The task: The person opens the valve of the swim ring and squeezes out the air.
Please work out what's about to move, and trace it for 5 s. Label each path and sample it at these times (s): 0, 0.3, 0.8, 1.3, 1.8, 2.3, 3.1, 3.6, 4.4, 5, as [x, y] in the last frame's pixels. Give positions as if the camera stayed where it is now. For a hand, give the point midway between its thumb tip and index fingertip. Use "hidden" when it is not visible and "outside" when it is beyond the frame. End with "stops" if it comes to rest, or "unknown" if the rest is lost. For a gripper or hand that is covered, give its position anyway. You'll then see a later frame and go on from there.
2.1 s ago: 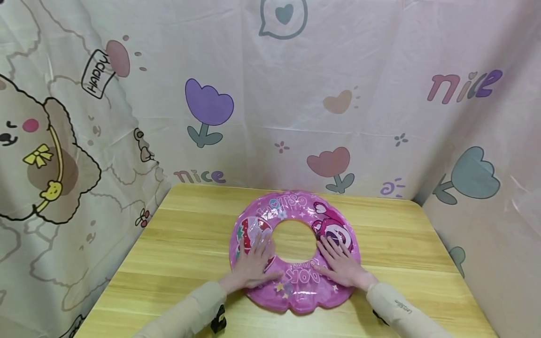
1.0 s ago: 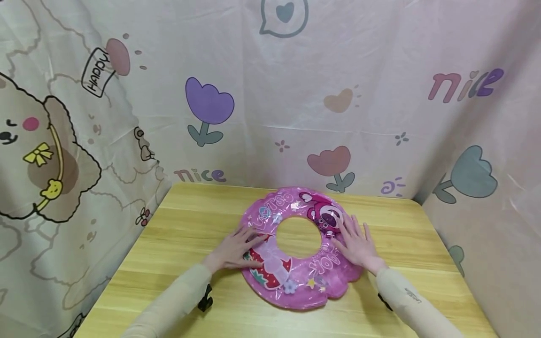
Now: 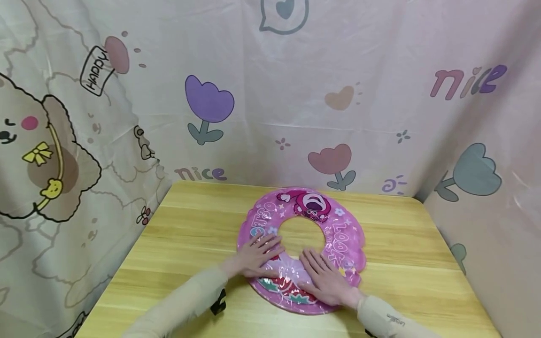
left hand: [276, 264] [275, 264] [285, 275] [288, 271] unknown
right hand: [295, 271] [296, 273] [302, 266] [301, 267] [302, 267] [303, 268] [304, 268] [308, 265] [305, 274] [310, 273]

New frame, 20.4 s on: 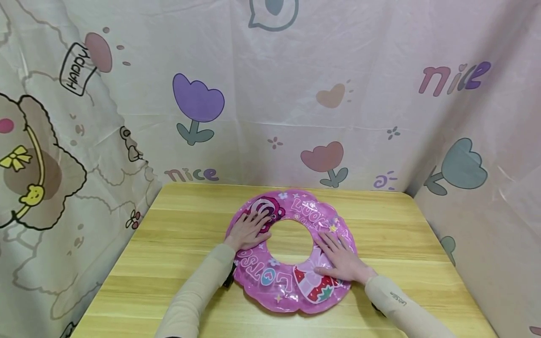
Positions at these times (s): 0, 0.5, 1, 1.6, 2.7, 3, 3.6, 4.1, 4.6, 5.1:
right hand: [311, 255] [304, 242] [286, 216] unknown

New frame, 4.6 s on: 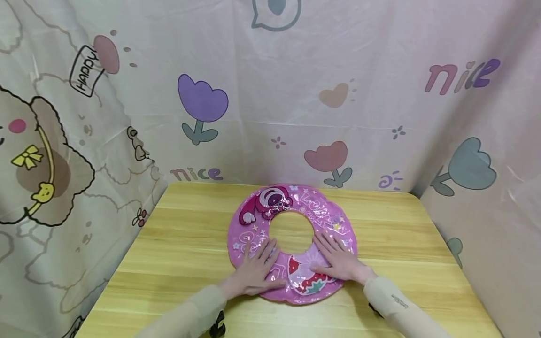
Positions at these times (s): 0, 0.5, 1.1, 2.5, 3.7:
left hand: [276, 266] [277, 271] [257, 243] [258, 244] unknown

